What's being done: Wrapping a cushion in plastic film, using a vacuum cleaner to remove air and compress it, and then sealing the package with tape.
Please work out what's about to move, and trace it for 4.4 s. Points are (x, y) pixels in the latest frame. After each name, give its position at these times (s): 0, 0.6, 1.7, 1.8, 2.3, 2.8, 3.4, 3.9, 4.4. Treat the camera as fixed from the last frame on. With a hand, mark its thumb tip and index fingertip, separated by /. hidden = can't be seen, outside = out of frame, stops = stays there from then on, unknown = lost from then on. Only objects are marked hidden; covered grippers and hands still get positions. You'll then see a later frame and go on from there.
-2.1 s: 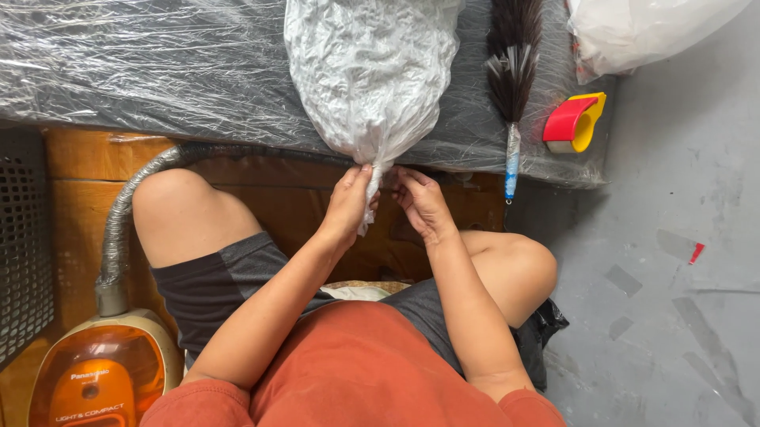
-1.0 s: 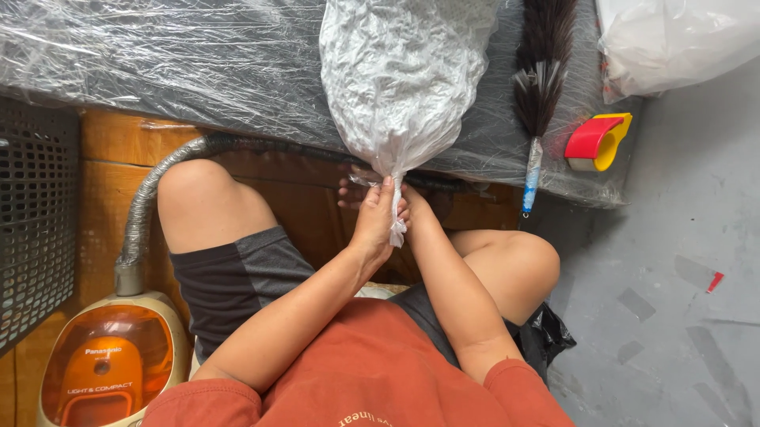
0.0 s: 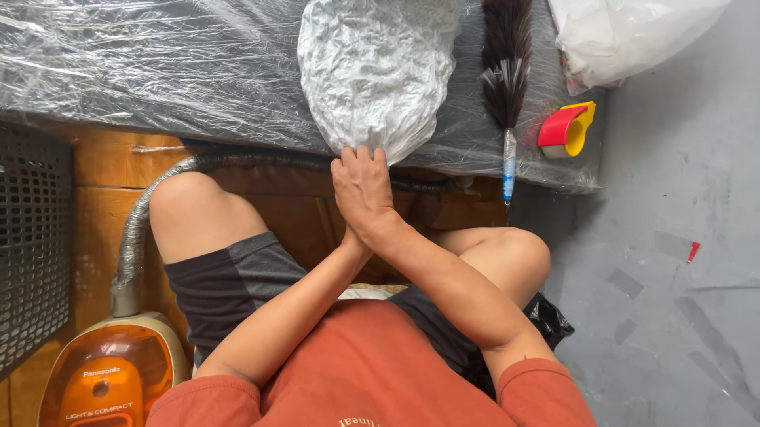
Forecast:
white cushion in plastic bag: (376, 65) (380, 70) (383, 73) (382, 74) (384, 63) (386, 44) (389, 35) (389, 41) (393, 36)
clear tape strip: (365, 173) (402, 177) (425, 183) (423, 183) (410, 185) (407, 182) (405, 182) (406, 182) (404, 175)
left hand: (374, 175)/(377, 175) (401, 179)/(403, 182) (410, 187)/(405, 195) (409, 186)/(405, 193) (404, 185)/(403, 194) (403, 181)/(406, 195) (402, 182)/(399, 202) (404, 179)/(403, 196) (400, 171)/(402, 193)
right hand: (346, 176)/(343, 175) (414, 176)/(412, 175) (461, 187)/(468, 183) (440, 188)/(449, 179) (419, 189)/(418, 191) (409, 177)/(403, 200) (411, 190)/(414, 180) (414, 183)/(412, 186) (410, 181)/(414, 171)

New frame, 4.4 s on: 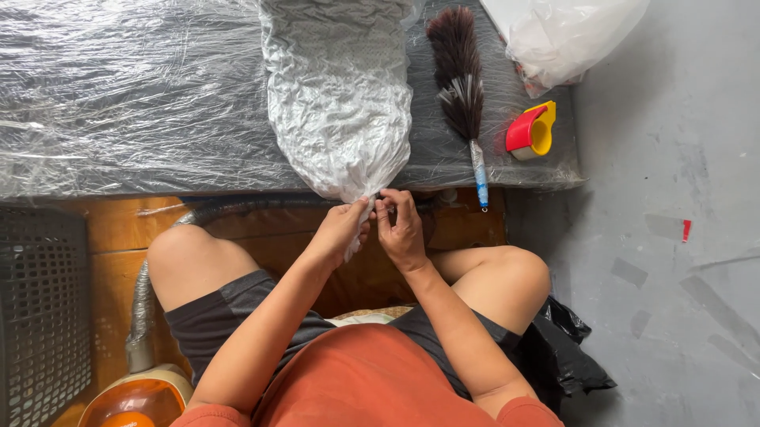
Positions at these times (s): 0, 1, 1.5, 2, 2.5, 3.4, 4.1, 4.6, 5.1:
white cushion in plastic bag: (338, 77) (336, 69) (339, 59) (342, 49) (340, 45) (335, 37) (336, 37) (337, 26) (337, 25)
left hand: (369, 195)/(375, 214) (339, 184)/(331, 190) (365, 191)/(387, 153) (371, 163)/(363, 122) (356, 143)/(346, 114) (369, 110)/(336, 45) (356, 141)/(350, 65) (362, 104)/(349, 49) (357, 106)/(342, 61)
right hand: (379, 202)/(380, 192) (366, 192)/(364, 187) (378, 166)/(380, 161) (375, 159)/(381, 129) (342, 158)/(351, 105) (340, 137)/(344, 82) (349, 116)/(353, 87) (350, 79)/(357, 59) (343, 73)/(357, 56)

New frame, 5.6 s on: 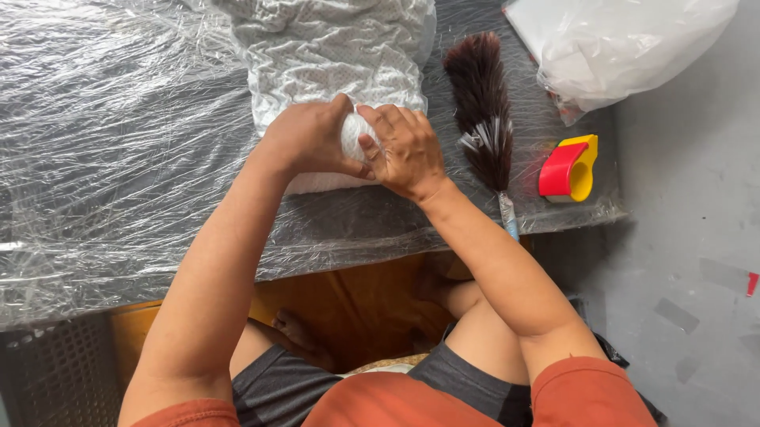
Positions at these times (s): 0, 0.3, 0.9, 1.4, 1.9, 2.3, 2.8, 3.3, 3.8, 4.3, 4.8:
white cushion in plastic bag: (340, 97) (340, 96) (340, 86) (344, 92) (358, 206) (357, 226) (362, 225) (364, 206) (362, 178) (362, 160) (359, 147)
left hand: (373, 179)/(346, 116) (368, 181)/(357, 108) (373, 159)/(338, 93) (374, 156)/(333, 96) (389, 276)/(350, 211) (393, 286)/(359, 218) (400, 224)/(353, 200) (379, 189)/(352, 186) (350, 125)/(336, 133) (349, 92)/(332, 99) (354, 78)/(330, 98)
right hand: (361, 142)/(356, 109) (361, 118)/(359, 106) (362, 81)/(359, 76) (359, 75)/(375, 95) (374, 196)/(386, 201) (375, 218)/(378, 222) (366, 242)/(375, 195) (376, 186)/(376, 182) (366, 130)/(379, 138) (352, 96)/(357, 107) (325, 76)/(365, 93)

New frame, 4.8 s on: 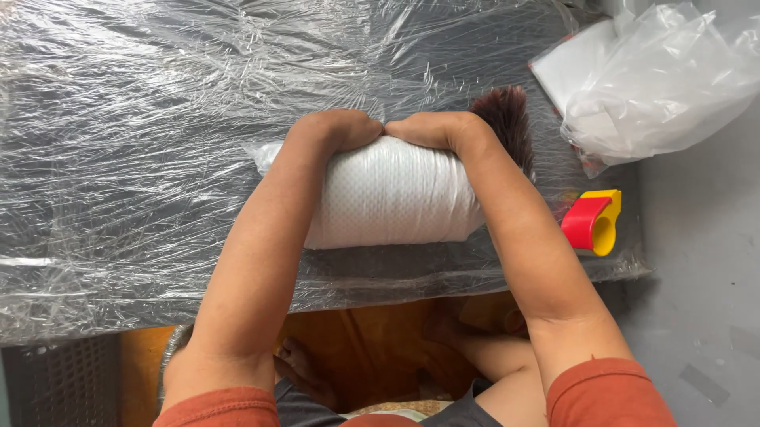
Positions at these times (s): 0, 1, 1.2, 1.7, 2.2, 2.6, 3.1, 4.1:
white cushion in plastic bag: (386, 190) (379, 216) (382, 230) (384, 264) (387, 292) (391, 296) (394, 293) (394, 254)
left hand: (387, 126)/(362, 141) (383, 163)/(371, 162) (384, 195)/(373, 190) (428, 302)/(395, 206) (399, 353)/(394, 255) (396, 358)/(393, 266) (396, 351)/(390, 264) (396, 309)/(404, 249)
right hand: (362, 124)/(395, 138) (398, 173)/(389, 181) (396, 193)/(400, 193) (403, 252)/(408, 224) (398, 311)/(409, 267) (408, 296)/(404, 238) (399, 321)/(414, 251) (403, 310)/(417, 244)

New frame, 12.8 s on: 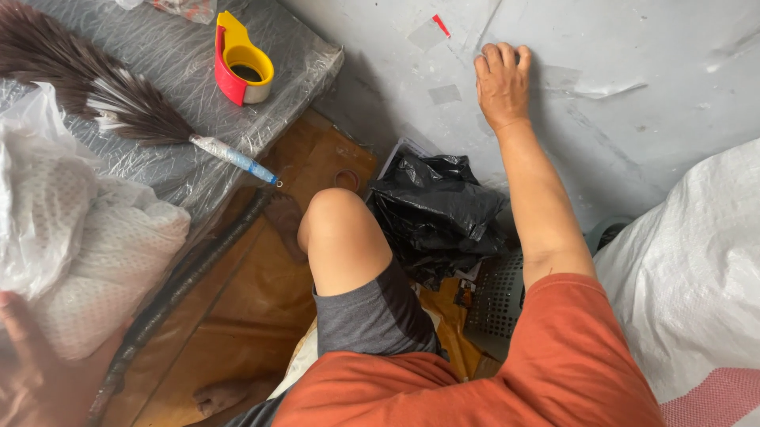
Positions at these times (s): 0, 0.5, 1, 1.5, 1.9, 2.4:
white cushion in plastic bag: hidden hidden (39, 260) (13, 305) (21, 306) (34, 295)
clear tape strip: (546, 78) (552, 78) (357, 129) (241, 253) (203, 333) (210, 354)
right hand: (485, 69)/(482, 65) (501, 71)/(486, 70) (367, 135)/(370, 136) (259, 287)/(259, 282) (239, 341)/(234, 341) (220, 337)/(214, 336)

